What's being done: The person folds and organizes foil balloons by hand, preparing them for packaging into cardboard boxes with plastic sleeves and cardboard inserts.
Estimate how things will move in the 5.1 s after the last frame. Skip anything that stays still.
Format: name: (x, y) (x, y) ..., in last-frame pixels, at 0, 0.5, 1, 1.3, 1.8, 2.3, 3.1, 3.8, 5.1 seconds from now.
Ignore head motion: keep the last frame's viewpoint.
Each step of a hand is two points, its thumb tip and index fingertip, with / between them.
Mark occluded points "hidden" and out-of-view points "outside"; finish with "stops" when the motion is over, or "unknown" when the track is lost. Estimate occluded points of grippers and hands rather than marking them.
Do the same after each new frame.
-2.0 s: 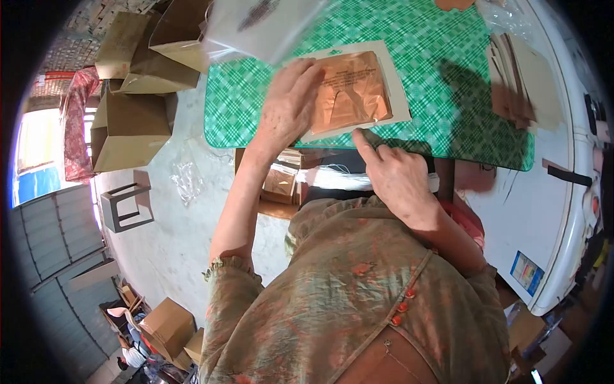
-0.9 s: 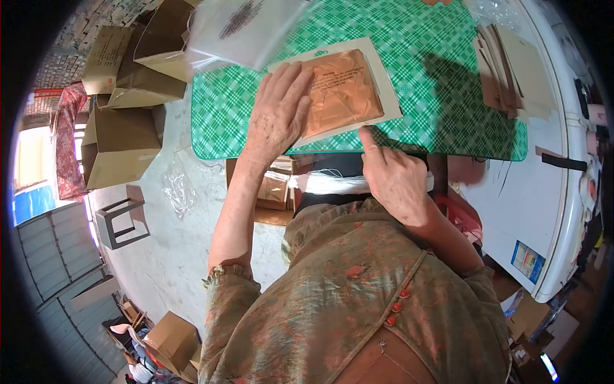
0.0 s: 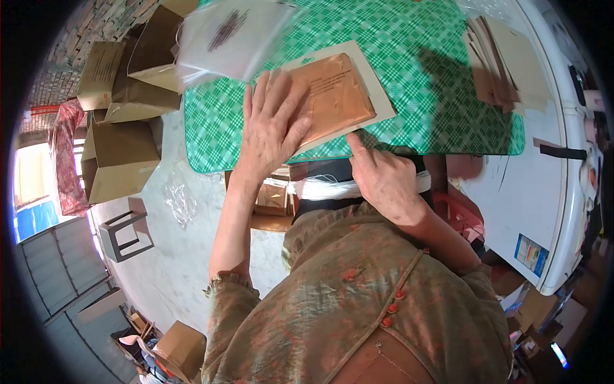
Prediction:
packaged copper foil balloon with card in clear sleeve: (326, 97) (324, 96) (324, 94) (325, 93) (323, 93) (327, 95) (336, 105) (331, 108) (329, 107)
left hand: (311, 119)/(300, 84) (334, 141)/(335, 111) (336, 133)/(335, 115) (335, 137)/(337, 118) (336, 141)/(342, 115) (345, 116)/(351, 79) unknown
right hand: (358, 161)/(352, 133) (358, 159)/(352, 130) (364, 162)/(351, 127) (358, 157)/(357, 121) (355, 152)/(363, 120) (369, 159)/(372, 136) (391, 152)/(395, 149) (392, 141)/(394, 140) (390, 130)/(394, 119)

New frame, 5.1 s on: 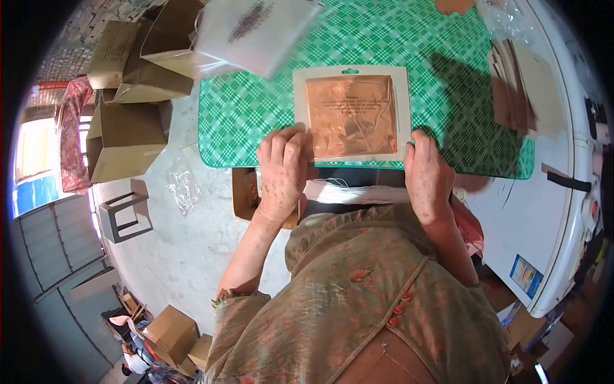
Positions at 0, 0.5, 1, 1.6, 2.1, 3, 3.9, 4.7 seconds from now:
packaged copper foil balloon with card in clear sleeve: (351, 114) (334, 127) (322, 112) (209, 169) (230, 238) hidden hidden hidden
stack of beige cardboard inserts: (526, 88) (526, 88) (526, 88) (526, 88) (526, 88) (526, 88) (521, 86) (517, 75)
left hand: (300, 148)/(306, 134) (298, 169)/(282, 159) (279, 174)/(262, 161) (206, 198)/(205, 183) (225, 226)/(227, 231) (174, 169)/(164, 167) (538, 153)/(555, 152) (524, 133)/(559, 142)
right hand: (409, 144)/(414, 134) (393, 143)/(396, 129) (405, 107)/(403, 97) (430, 157)/(433, 138) (506, 188)/(517, 178) (534, 143)/(533, 139) (539, 136)/(537, 135) (530, 130)/(545, 115)

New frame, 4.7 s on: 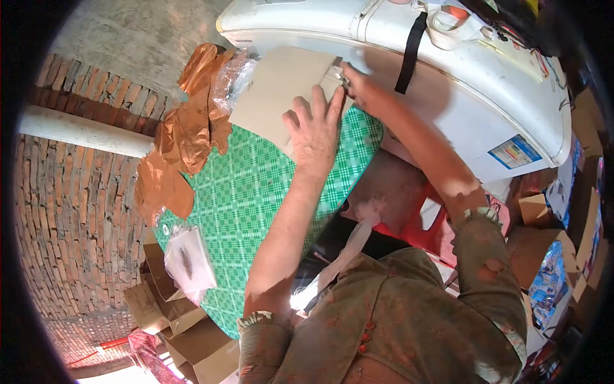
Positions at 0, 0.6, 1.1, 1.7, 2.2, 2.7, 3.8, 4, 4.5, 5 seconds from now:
copper foil letter A balloon: (190, 132) (190, 132) (190, 132) (190, 132) (190, 132) (190, 132) (178, 166) (191, 181) (191, 184) (142, 176)
second copper foil letter A balloon: hidden hidden hidden hidden hidden hidden hidden hidden (225, 200) (222, 170)
left hand: (330, 127)/(338, 86) (327, 122)/(338, 87) (325, 123)/(332, 90) (328, 123)/(335, 89) (269, 174)/(250, 145) (199, 198)/(183, 186) (157, 189)/(173, 180) (176, 185)/(187, 186) (153, 179)/(162, 171) (105, 177)/(115, 168)
right hand: (346, 99)/(337, 69) (342, 205)/(335, 180) (378, 124)/(385, 107) (399, 117)/(399, 119) (409, 218)/(405, 212) (375, 220)/(378, 225) (178, 177)/(178, 174) (205, 211)/(198, 211) (217, 213)/(199, 204) (183, 158)/(167, 148)

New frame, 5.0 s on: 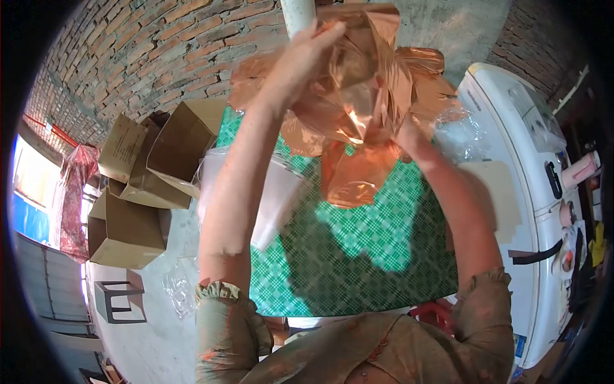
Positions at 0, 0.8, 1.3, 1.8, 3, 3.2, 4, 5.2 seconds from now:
copper foil letter A balloon: (347, 82) (214, 142) (200, 193) (202, 221) (328, 230) stops
second copper foil letter A balloon: (366, 158) (367, 171) (362, 173) (368, 91) (360, 122) (360, 122) (371, 93) (376, 103)
left hand: (338, 26)/(340, 34) (144, 123)/(156, 114) (127, 181)/(136, 169) (119, 227)/(129, 206) (267, 263)/(246, 240) (267, 262)/(243, 235) (334, 250)/(318, 223) (296, 139)/(289, 119)
right hand: (366, 113)/(365, 86) (357, 127)/(361, 119) (374, 113)/(370, 111) (361, 29)/(359, 23) (381, 200)/(382, 188) (384, 167)/(385, 149) (397, 52)/(396, 49) (317, 128)/(319, 128)

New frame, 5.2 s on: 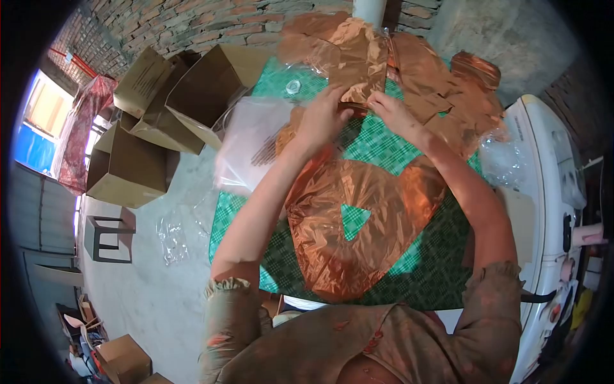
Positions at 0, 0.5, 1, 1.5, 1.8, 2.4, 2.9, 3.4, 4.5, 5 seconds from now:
left hand: (349, 109)/(346, 86) (355, 95)/(355, 102) (353, 93)/(352, 99) (353, 92)/(351, 100) (353, 92)/(350, 101) (353, 94)/(349, 104) (353, 92)/(349, 103) (352, 91)/(349, 103) (358, 91)/(357, 97) (356, 78)/(352, 82)
right hand: (370, 104)/(371, 104) (374, 96)/(378, 98) (373, 87)/(378, 86) (373, 110)/(379, 106) (369, 99)/(377, 102) (372, 86)/(377, 94) (376, 98)/(377, 100) (369, 93)/(377, 97) (376, 81)/(379, 86) (367, 113)/(369, 115)

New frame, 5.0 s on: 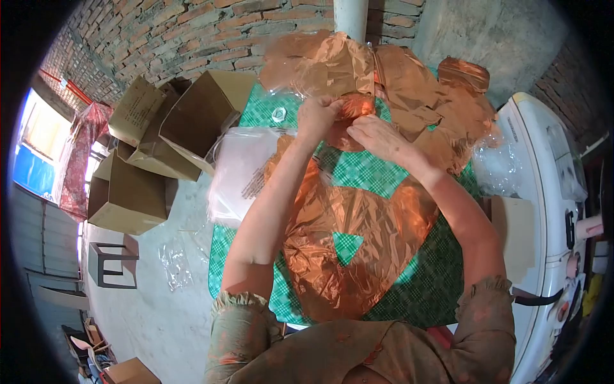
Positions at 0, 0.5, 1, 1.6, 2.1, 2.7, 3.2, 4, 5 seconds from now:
wide copper foil letter balloon: (333, 71) (335, 55) outside (390, 82) (446, 256) (365, 257) (342, 264) (343, 258) (352, 251)
left hand: (340, 101)/(337, 105) (338, 46)/(335, 45) unknown
right hand: (353, 137)/(356, 138) (331, 104)/(335, 81) (323, 71)/(334, 57) (447, 73)/(414, 45) (506, 170)/(493, 159) (374, 153)/(378, 154) (349, 171)/(350, 168) (342, 164)/(343, 161) (371, 225)/(378, 195)

